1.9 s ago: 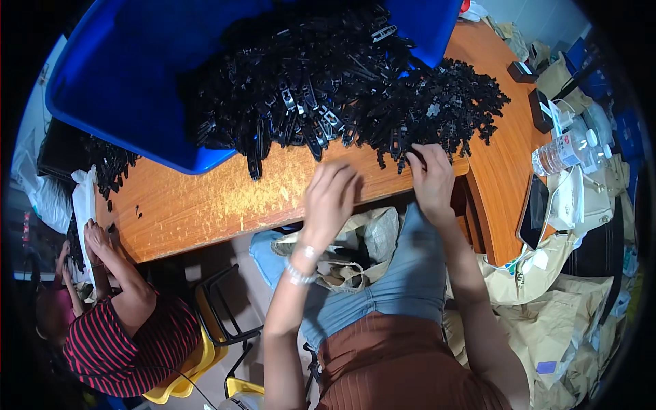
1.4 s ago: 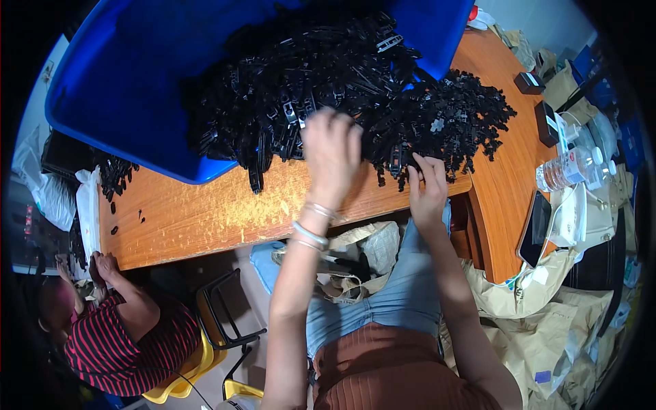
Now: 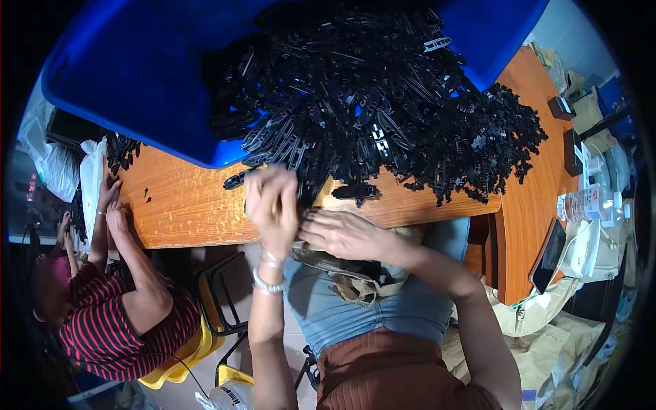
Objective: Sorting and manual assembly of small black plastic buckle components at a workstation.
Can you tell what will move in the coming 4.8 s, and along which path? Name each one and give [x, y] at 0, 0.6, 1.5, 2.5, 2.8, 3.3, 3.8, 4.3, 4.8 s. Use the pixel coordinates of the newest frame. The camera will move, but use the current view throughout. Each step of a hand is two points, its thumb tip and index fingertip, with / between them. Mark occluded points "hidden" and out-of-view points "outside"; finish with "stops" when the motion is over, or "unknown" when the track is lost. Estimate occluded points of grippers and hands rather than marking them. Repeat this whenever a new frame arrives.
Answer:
tan woven sack: [354, 273] [354, 273] [354, 273] [354, 273] [360, 265] [374, 273] [358, 266] [368, 268] [368, 268]
long black buckle body: [355, 192] [357, 196] [381, 248] [389, 256] hidden hidden hidden hidden hidden
small black buckle insert: hidden [403, 178] [393, 234] hidden hidden hidden hidden hidden hidden
left hand: [292, 182]/[291, 173] [356, 204]/[351, 185] [390, 252]/[382, 223] [378, 256]/[385, 243] [343, 285]/[356, 269] [286, 297]/[295, 287] [359, 293]/[346, 292] [357, 243]/[354, 243] [352, 208]/[348, 199]
right hand: [316, 243]/[306, 232] [409, 192]/[404, 182] [406, 237]/[400, 225] [400, 260]/[395, 245] [397, 291]/[394, 278] [445, 297]/[438, 295] [374, 248]/[373, 234] [406, 240]/[406, 236] [451, 202]/[457, 196]

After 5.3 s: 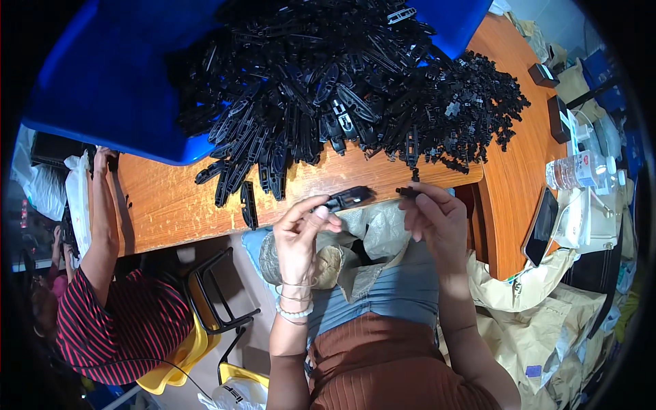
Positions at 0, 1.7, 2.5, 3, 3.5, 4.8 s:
long black buckle body: [346, 198] [369, 234] hidden hidden hidden hidden
long black buckle body: [248, 204] [248, 204] [362, 211] [346, 190] [366, 191] hidden
small black buckle insert: [415, 174] [415, 174] [405, 194] [365, 179] [367, 178] hidden
left hand: [324, 211]/[322, 195] [305, 222]/[300, 216] [363, 220]/[356, 202] [357, 193]/[352, 179] [360, 198]/[355, 177] [279, 185]/[268, 181]
right hand: [421, 197]/[410, 184] [384, 239]/[383, 224] [412, 186]/[402, 176] [373, 181]/[363, 166] [382, 180]/[374, 166] [422, 190]/[419, 183]

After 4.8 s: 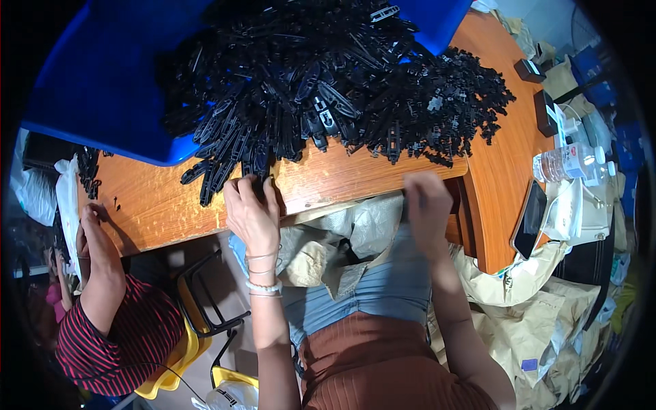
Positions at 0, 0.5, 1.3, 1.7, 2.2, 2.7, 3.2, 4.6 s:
long black buckle body: [259, 182] [281, 186] [303, 201] [360, 192] [360, 196] [356, 207] hidden hidden
long black buckle body: hidden [284, 164] [284, 164] [284, 164] [284, 164] [284, 164] [287, 166] [348, 208]
small black buckle insert: hidden hidden hidden hidden [382, 185] [373, 201] hidden hidden
left hand: [265, 183]/[254, 179] [295, 200]/[287, 188] [306, 210]/[293, 203] [361, 201]/[353, 189] [362, 209]/[355, 191] [361, 214]/[360, 200] [289, 183]/[289, 172] [354, 215]/[345, 199]
right hand: [407, 185]/[404, 179] [422, 137]/[416, 126] [424, 141]/[421, 131] [424, 136]/[424, 132] [396, 188]/[394, 180] [378, 213]/[373, 199] [378, 227]/[372, 221] [374, 203]/[373, 196]

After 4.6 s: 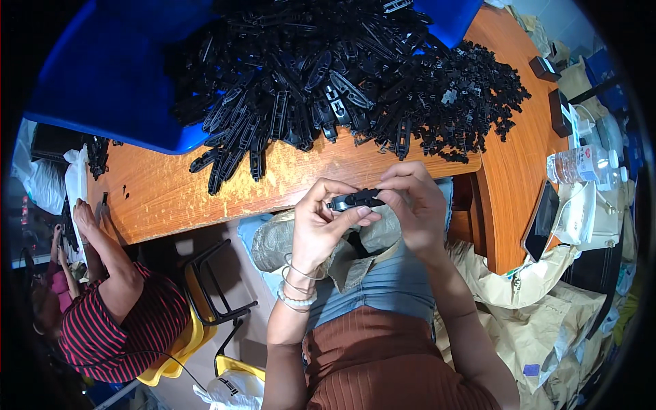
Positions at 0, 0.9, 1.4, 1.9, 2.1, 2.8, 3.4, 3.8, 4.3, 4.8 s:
long black buckle body: [403, 138] [392, 150] [387, 157] [372, 176] [376, 190] [373, 207] hidden hidden hidden hidden
long black buckle body: hidden hidden hidden hidden hidden hidden [399, 120] [379, 126] [362, 188] [365, 197]
small black buckle insert: hidden hidden [462, 156] [416, 175] [401, 186] hidden hidden hidden hidden hidden
small black buckle insert: hidden hidden hidden hidden hidden hidden hidden [399, 154] [381, 184] hidden
left hand: [361, 208]/[353, 191] [407, 149]/[406, 142] [383, 159]/[382, 146] [364, 190]/[360, 169] [368, 202]/[367, 182] [375, 217]/[372, 205] [388, 134]/[386, 130] [377, 140]/[366, 131] [359, 195]/[356, 173] [365, 205]/[358, 194]
right hand: [382, 196]/[382, 189] [455, 175]/[455, 168] [463, 159]/[467, 150] [426, 185]/[421, 169] [415, 192]/[413, 181] [389, 218]/[386, 200] [400, 159]/[400, 152] [407, 161]/[407, 155] [395, 181]/[393, 175] [381, 207]/[377, 190]

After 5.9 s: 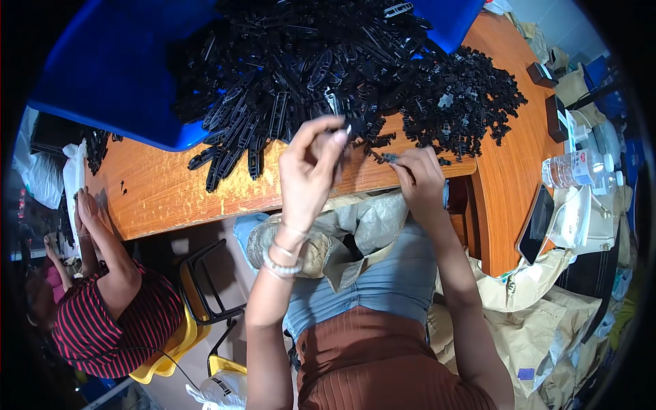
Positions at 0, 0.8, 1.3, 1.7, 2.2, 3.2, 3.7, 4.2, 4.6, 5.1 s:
long black buckle body: [342, 138] [356, 201] [361, 207] hidden hidden hidden hidden hidden hidden hidden
long black buckle body: hidden hidden hidden hidden [329, 122] [351, 196] [360, 201] hidden hidden hidden
long black buckle body: hidden hidden hidden hidden hidden hidden hidden [299, 123] [315, 161] [339, 188]
small black buckle insert: [390, 158] [362, 195] hidden hidden hidden hidden hidden hidden hidden hidden
small black buckle insert: [374, 155] [374, 155] [374, 155] [374, 155] [374, 162] [372, 198] hidden hidden hidden hidden
small black buckle insert: hidden hidden hidden hidden hidden hidden hidden [378, 142] [384, 147] [353, 183]
left hand: [343, 139]/[341, 122] [366, 211]/[362, 185] [364, 213]/[365, 200] [353, 150]/[344, 146] [346, 135]/[333, 137] [360, 204]/[355, 187] [356, 210]/[356, 201] [314, 144]/[312, 123] [309, 176]/[300, 162] [337, 194]/[329, 179]
right hand: [397, 164]/[399, 161] [378, 198]/[373, 187] [377, 214]/[372, 196] [379, 204]/[374, 192] [379, 168]/[385, 161] [383, 194]/[382, 189] [374, 210]/[371, 194] [388, 145]/[389, 137] [392, 154]/[391, 150] [362, 182]/[361, 176]

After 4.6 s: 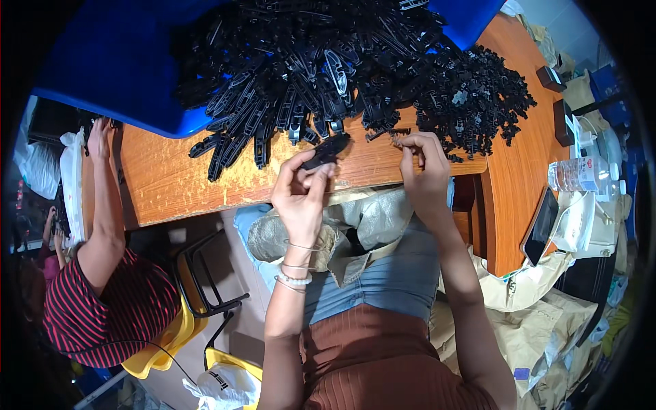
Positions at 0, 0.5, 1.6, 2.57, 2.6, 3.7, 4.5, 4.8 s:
long black buckle body: [326, 152] [352, 181] hidden hidden hidden hidden hidden hidden
long black buckle body: hidden hidden [324, 121] [366, 191] [365, 191] hidden hidden hidden
long black buckle body: hidden hidden hidden hidden hidden [327, 88] [360, 180] [382, 195]
small black buckle insert: [398, 140] [366, 176] hidden hidden hidden hidden hidden hidden
small black buckle insert: hidden [399, 132] [394, 145] [381, 190] [380, 190] hidden hidden hidden
small black buckle insert: hidden hidden hidden hidden hidden [380, 147] [379, 174] [377, 179]
left hand: [319, 167]/[310, 152] [348, 187]/[341, 171] [332, 128]/[318, 126] [374, 199]/[370, 181] [374, 199]/[370, 181] [336, 91]/[317, 74] [359, 192]/[360, 169] [374, 204]/[369, 170]
right hand: [405, 148]/[405, 143] [375, 175]/[374, 169] [401, 149]/[402, 141] [395, 193]/[391, 183] [394, 192]/[391, 182] [387, 149]/[387, 142] [391, 176]/[389, 167] [392, 182]/[389, 177]

